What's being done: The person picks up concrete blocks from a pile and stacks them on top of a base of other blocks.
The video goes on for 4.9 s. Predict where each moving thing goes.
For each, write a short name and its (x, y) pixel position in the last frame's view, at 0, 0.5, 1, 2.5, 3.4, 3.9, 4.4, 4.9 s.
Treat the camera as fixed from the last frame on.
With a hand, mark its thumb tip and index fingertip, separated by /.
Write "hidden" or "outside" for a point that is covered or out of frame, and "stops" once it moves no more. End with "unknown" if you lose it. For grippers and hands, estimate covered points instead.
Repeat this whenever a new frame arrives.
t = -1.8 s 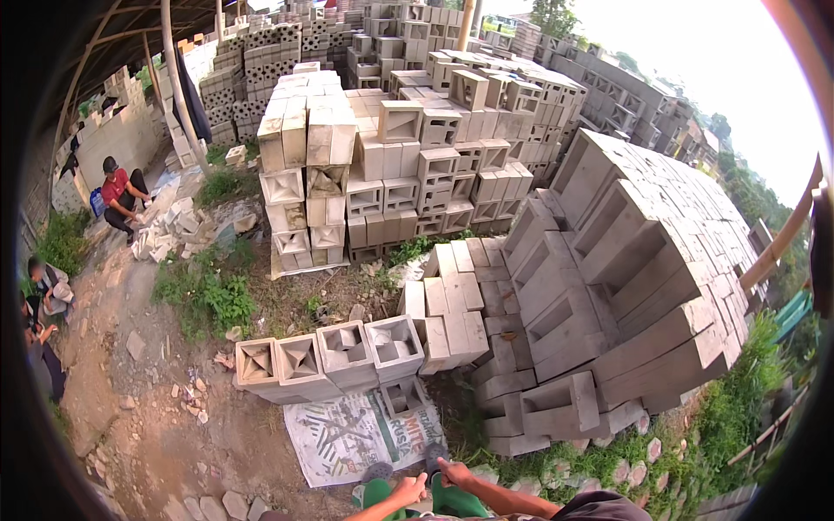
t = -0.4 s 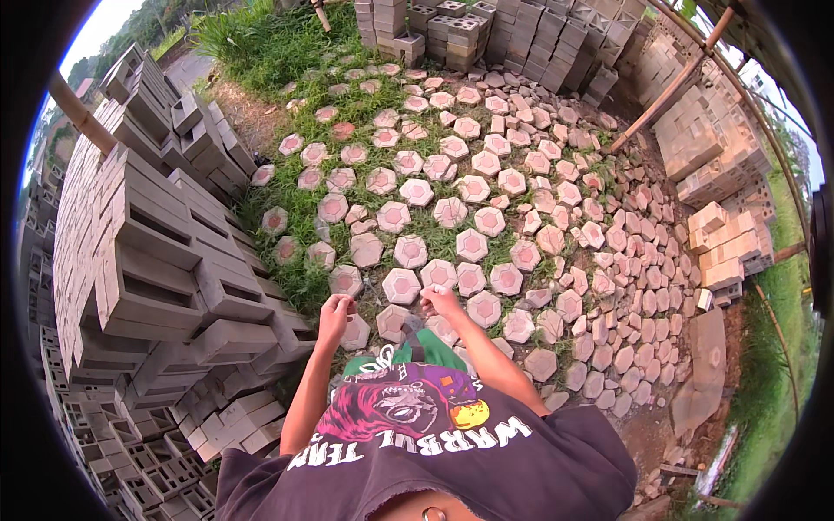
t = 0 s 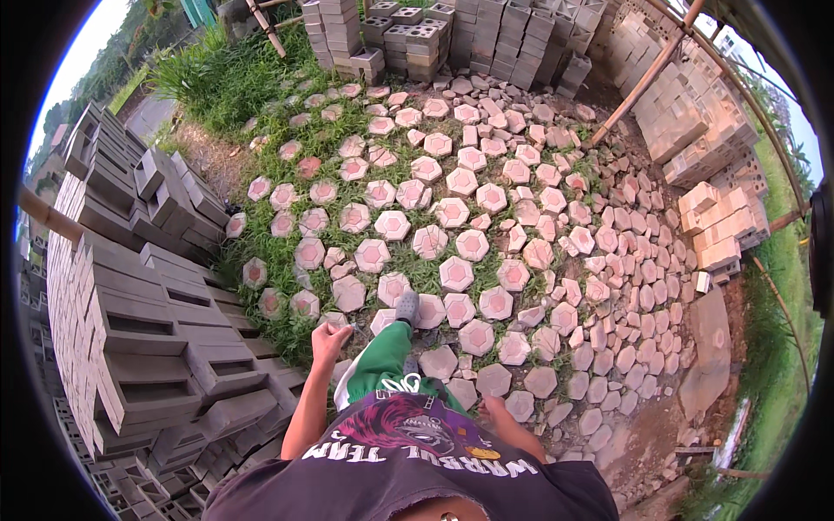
left hand: (350, 327)/(336, 337) (442, 182)/(432, 201) (486, 132)/(490, 137) (566, 69)/(564, 71) (553, 78)/(556, 79) (551, 76)/(553, 77) (574, 66)/(566, 70) (579, 66)/(573, 73)
right hand: (482, 395)/(482, 402) (513, 309)/(508, 312) (540, 219)/(538, 226) (587, 88)/(586, 92) (577, 71)/(578, 76) (585, 69)/(586, 72) (586, 64)/(589, 64) (580, 66)/(579, 64)

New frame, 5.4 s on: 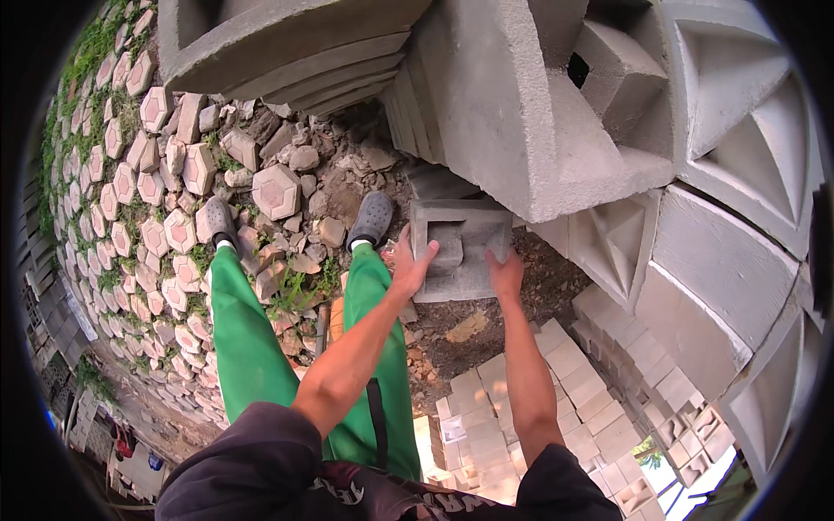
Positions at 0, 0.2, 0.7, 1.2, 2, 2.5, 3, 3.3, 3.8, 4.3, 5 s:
concrete vent block with rectangular openings: (460, 250) (449, 249) (460, 240) (389, 270) (85, 311) (66, 357) (46, 332) hidden hidden hidden hidden
left hand: (431, 242)/(409, 226) (393, 221)/(399, 222) (412, 202)/(424, 224) (324, 240)/(358, 250) (93, 337)/(103, 314) (84, 392)/(79, 371) (55, 364)/(53, 347) unknown
right hand: (488, 252)/(502, 247) (473, 250)/(487, 247) (518, 230)/(496, 228) (444, 231)/(429, 227) (66, 256)/(80, 254) (49, 319)/(61, 318) (38, 294)/(44, 299) unknown

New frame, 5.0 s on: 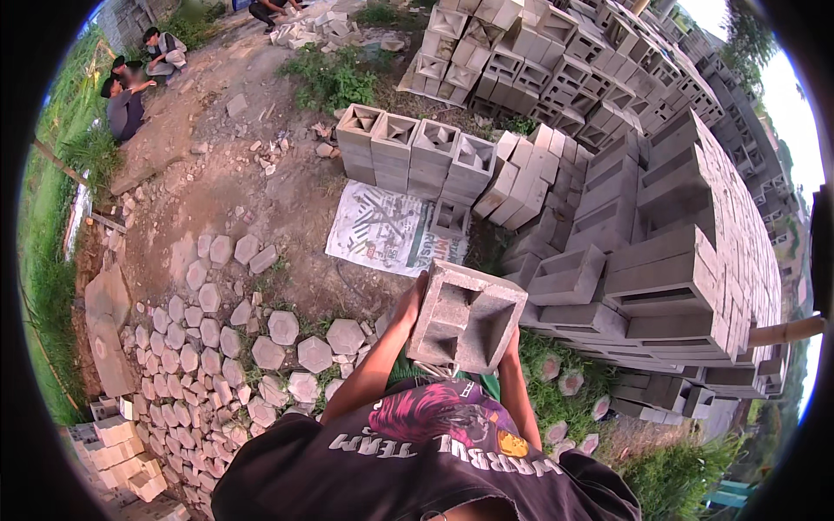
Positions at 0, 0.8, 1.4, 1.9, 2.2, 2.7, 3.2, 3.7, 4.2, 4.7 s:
concrete vent block with rectangular openings: (467, 319) (472, 185) (471, 211) (457, 206) (457, 203) (452, 202) (440, 201) (446, 200) (457, 197) (457, 197)
left hand: (418, 275)/(433, 286) (409, 204)/(421, 211) (441, 239)/(438, 240) (437, 222)/(434, 226) (441, 213)/(435, 213) (433, 217)/(432, 227) (442, 209)/(436, 215) (437, 208)/(434, 213) (446, 244)/(445, 252) (436, 203)/(430, 220)
right hand: (511, 314)/(497, 305) (493, 206)/(477, 209) (484, 253)/(471, 256) (475, 224)/(465, 233) (477, 217)/(466, 223) (471, 230)/(470, 241) unknown

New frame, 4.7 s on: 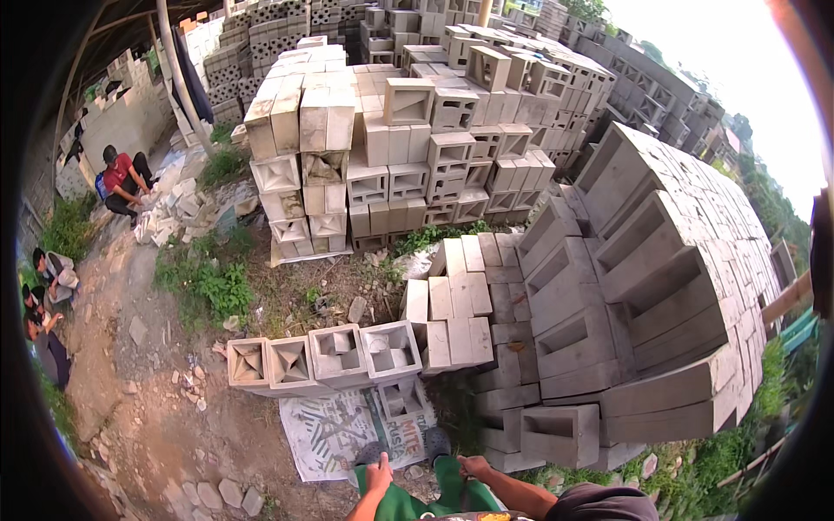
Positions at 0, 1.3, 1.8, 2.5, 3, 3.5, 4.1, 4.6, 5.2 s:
left hand: (385, 455)/(391, 473) (455, 506)/(438, 501) outside unknown
right hand: (457, 458)/(460, 469) outside outside unknown

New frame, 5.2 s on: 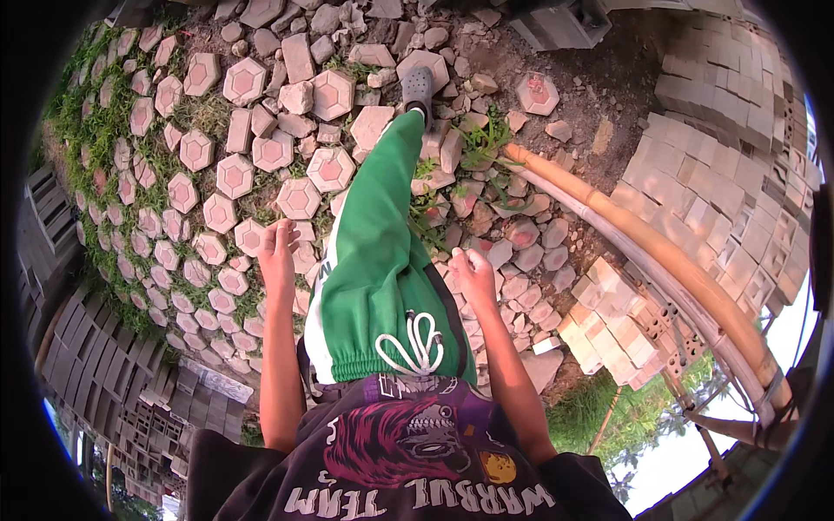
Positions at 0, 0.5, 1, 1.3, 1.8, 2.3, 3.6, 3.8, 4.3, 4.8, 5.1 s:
concrete vent block with triangular pattern: (576, 18) (576, 18) (576, 18) (576, 18) (570, 19) (569, 29) (527, 75) (496, 60) (347, 97) (193, 226) (181, 322)
left hand: (282, 222)/(291, 221) (400, 72)/(397, 85) (475, 66)/(469, 75) (526, 42)/(513, 46) (550, 19)/(532, 11) (553, 28)/(535, 24) (481, 64)/(491, 79) (440, 70)/(465, 79) (341, 177)/(361, 142) (233, 298)/(243, 255) (228, 355)/(227, 319)
right hand: (456, 251)/(454, 263) (564, 142)/(559, 146) (592, 101)/(588, 105) (578, 72)/(579, 82) (584, 27)/(586, 31) (579, 38)/(585, 38) (538, 45)/(522, 48) (499, 16)/(485, 24) (293, 35)/(297, 51) (149, 201)/(168, 205) (140, 312)/(154, 311)

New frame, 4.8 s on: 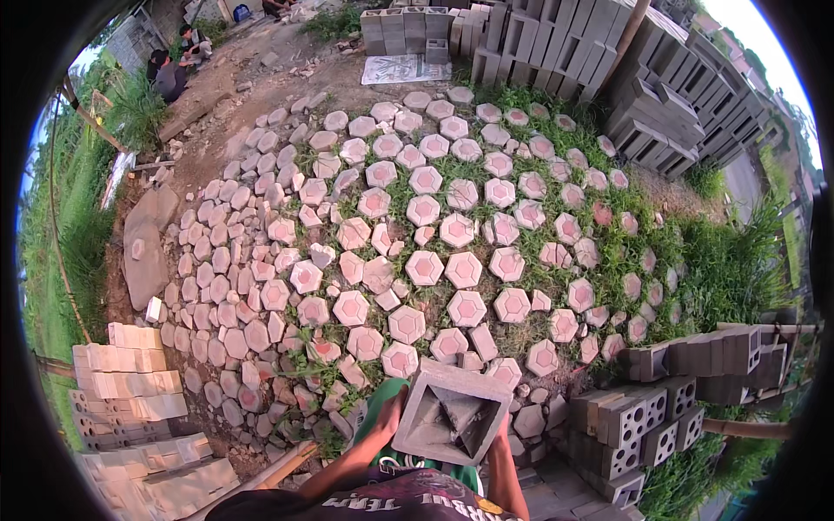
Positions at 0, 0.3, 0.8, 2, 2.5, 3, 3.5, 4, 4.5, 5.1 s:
concrete vent block with triangular pattern: (451, 415) (439, 320) (399, 176) (431, 31) (427, 8) outside outside (446, 25) (445, 50) (442, 48)
left hand: (404, 386)/(413, 396) (389, 298)/(405, 317) (363, 166)/(378, 184) (414, 23)/(418, 35) (411, 6)/(414, 15) outside/(414, 1) outside/(428, 2) (429, 29)/(431, 37) (431, 53)/(424, 62) (430, 53)/(431, 59)
right hand: (497, 393)/(485, 386) (489, 296)/(475, 293) (450, 161)/(440, 166) (462, 40)/(457, 42) (452, 12)/(448, 15) outside/(439, 2) (459, 2)/(452, 6) (463, 25)/(457, 32) (460, 49)/(456, 55) (459, 46)/(454, 52)

